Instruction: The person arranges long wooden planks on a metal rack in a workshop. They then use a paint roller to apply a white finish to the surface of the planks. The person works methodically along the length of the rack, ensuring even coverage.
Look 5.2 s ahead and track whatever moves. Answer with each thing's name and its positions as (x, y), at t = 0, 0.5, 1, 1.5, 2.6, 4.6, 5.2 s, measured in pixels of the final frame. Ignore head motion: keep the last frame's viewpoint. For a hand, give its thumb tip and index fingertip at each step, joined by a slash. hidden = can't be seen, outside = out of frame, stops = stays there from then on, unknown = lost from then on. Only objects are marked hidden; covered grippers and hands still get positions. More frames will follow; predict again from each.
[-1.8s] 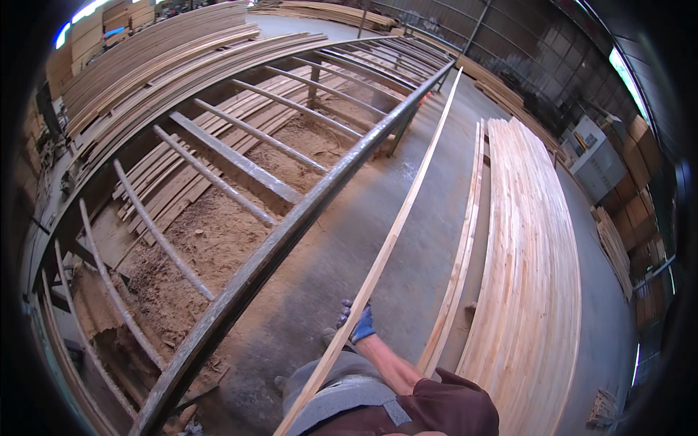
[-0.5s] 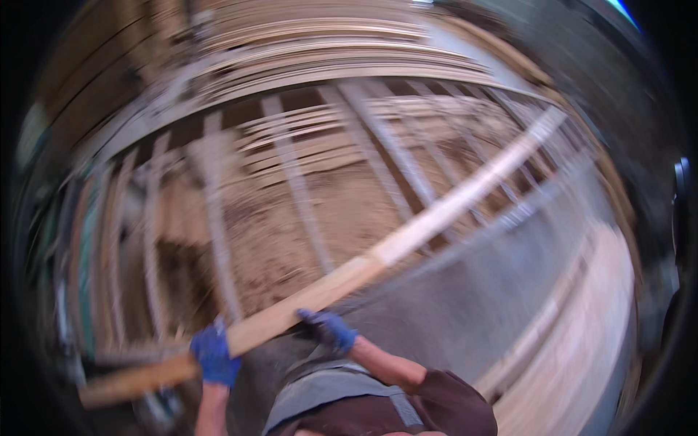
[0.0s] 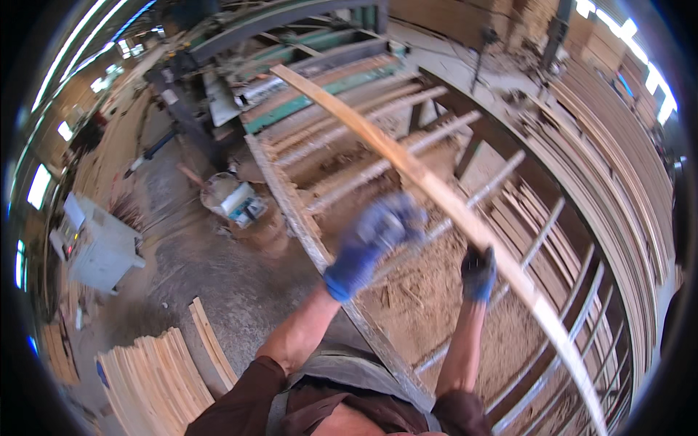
long wooden plank: (469, 223) (548, 269) (572, 321) (574, 322) (469, 188) hidden hidden
left hand: (394, 220)/(409, 198) (349, 333)/(351, 318) (423, 288)/(422, 274) (463, 212)/(475, 192) (458, 245)/(459, 230) (183, 363)/(186, 359) (165, 333)/(170, 332)
right hand: (490, 250)/(482, 242) (529, 266)/(538, 262) (533, 282)/(546, 281) (536, 279)/(545, 285) (555, 273)/(562, 282) (143, 299)/(149, 302) (148, 335)/(154, 333)

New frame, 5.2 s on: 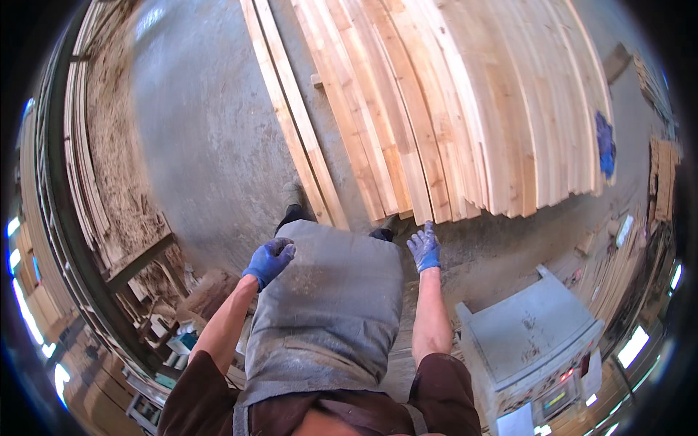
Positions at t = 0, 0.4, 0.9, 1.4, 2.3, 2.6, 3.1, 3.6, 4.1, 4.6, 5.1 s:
small bundle of wooden planks: (397, 109) (407, 113) (400, 77) (431, 39) (133, 116) (155, 74) (92, 32) outside hidden hidden hidden
left hand: (290, 247)/(289, 242) (302, 222)/(301, 216) (379, 214)/(364, 191) (501, 130)/(480, 121) (218, 384)/(226, 378) (145, 305)/(157, 307) (62, 148)/(78, 147) (70, 102)/(78, 103) unknown
right hand: (429, 225)/(424, 222) (432, 207)/(430, 209) (455, 236)/(442, 236) (513, 343)/(489, 335) (135, 121)/(142, 145) (123, 143)/(130, 146) (111, 43)/(114, 55) (99, 18)/(102, 23) unknown

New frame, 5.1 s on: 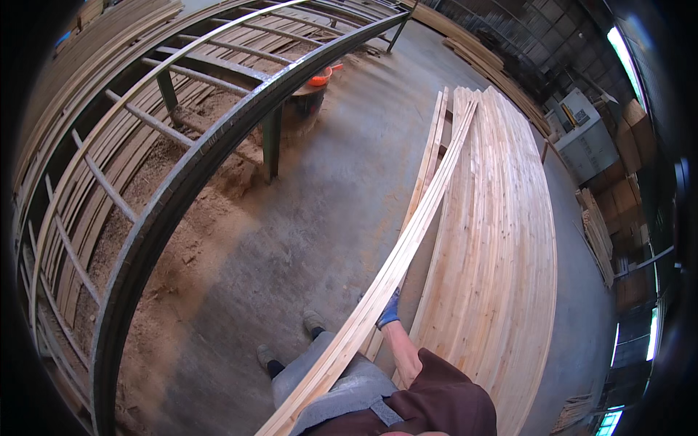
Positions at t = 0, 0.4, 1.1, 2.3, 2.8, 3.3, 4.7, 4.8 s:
small bundle of wooden planks: (399, 259) (381, 253) (246, 191) (124, 193) (127, 203) (139, 190) (107, 250) (92, 286)
left hand: outside outside (146, 434)/(125, 424) unknown
right hand: (395, 284)/(377, 284) (371, 287)/(350, 290) (240, 210)/(215, 211) (114, 194)/(106, 198) (103, 225)/(107, 223) (90, 231)/(92, 227) (87, 239)/(97, 232) (76, 244)/(81, 234)

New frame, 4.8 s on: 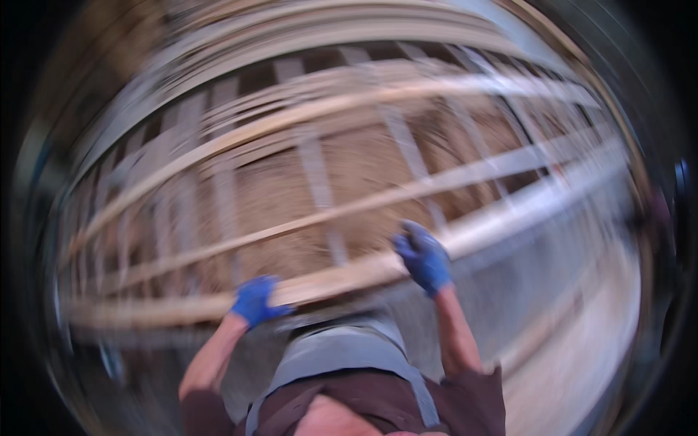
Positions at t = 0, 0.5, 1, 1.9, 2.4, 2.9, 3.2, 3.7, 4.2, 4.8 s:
small bundle of wooden planks: (365, 272) (213, 326) (153, 352) (79, 372) stops
left hand: (293, 308)/(279, 289) (318, 315)/(287, 277) (256, 318)/(221, 298) (250, 431)/(255, 427) (196, 421)/(204, 420) outside outside outside outside outside
right hand: (401, 238)/(407, 228) (328, 229)/(341, 224) (319, 271)/(334, 261) (148, 315)/(135, 293) (123, 360)/(123, 359) (133, 373)/(134, 372) outside/(138, 435) outside outside outside

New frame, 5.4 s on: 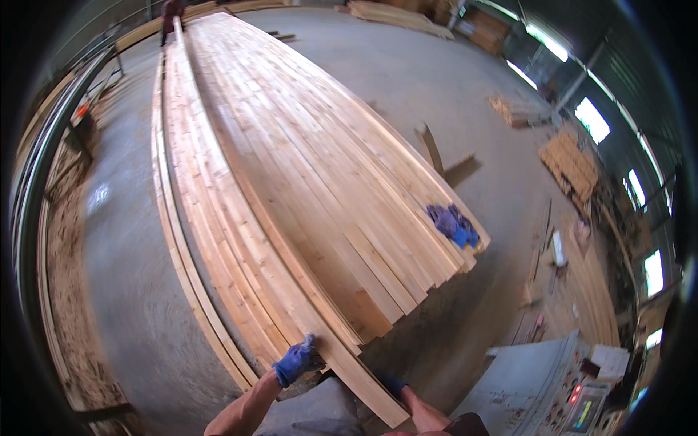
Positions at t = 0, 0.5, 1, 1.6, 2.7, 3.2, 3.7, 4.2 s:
thick bundle of wooden planks: (262, 251) (162, 283) (87, 316) (55, 310) hidden hidden hidden hidden
left hand: (307, 335)/(319, 351) (216, 368)/(242, 364) (142, 426)/(158, 424) unknown
right hand: (372, 362)/(371, 359) (275, 412)/(274, 406) (176, 428)/(180, 431) (66, 332)/(65, 343) unknown

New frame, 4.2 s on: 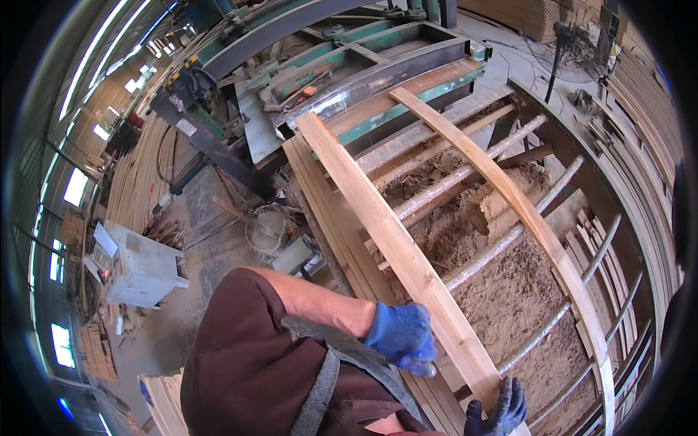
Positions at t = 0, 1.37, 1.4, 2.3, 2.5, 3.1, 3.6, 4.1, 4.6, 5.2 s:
thick bundle of wooden planks: (412, 267) (394, 243) (396, 242) (435, 235) (449, 234) (430, 252) (421, 254) (401, 226) (379, 195) (365, 192)
left hand: (426, 369)/(411, 356) (429, 282)/(433, 288) (429, 283)/(433, 288) (474, 285)/(458, 271) (468, 312)/(469, 271) (396, 307)/(399, 275) (388, 306)/(390, 263) (379, 290)/(385, 252) (331, 128)/(316, 116) (329, 126)/(311, 119)
right hand: (473, 400)/(508, 379) (456, 385)/(488, 351) (456, 385)/(488, 351) (528, 318)/(536, 309) (537, 296)/(540, 300) (511, 320)/(515, 329) (508, 306)/(519, 311) (480, 273)/(492, 281) (461, 241)/(464, 248) (431, 237)/(436, 226)

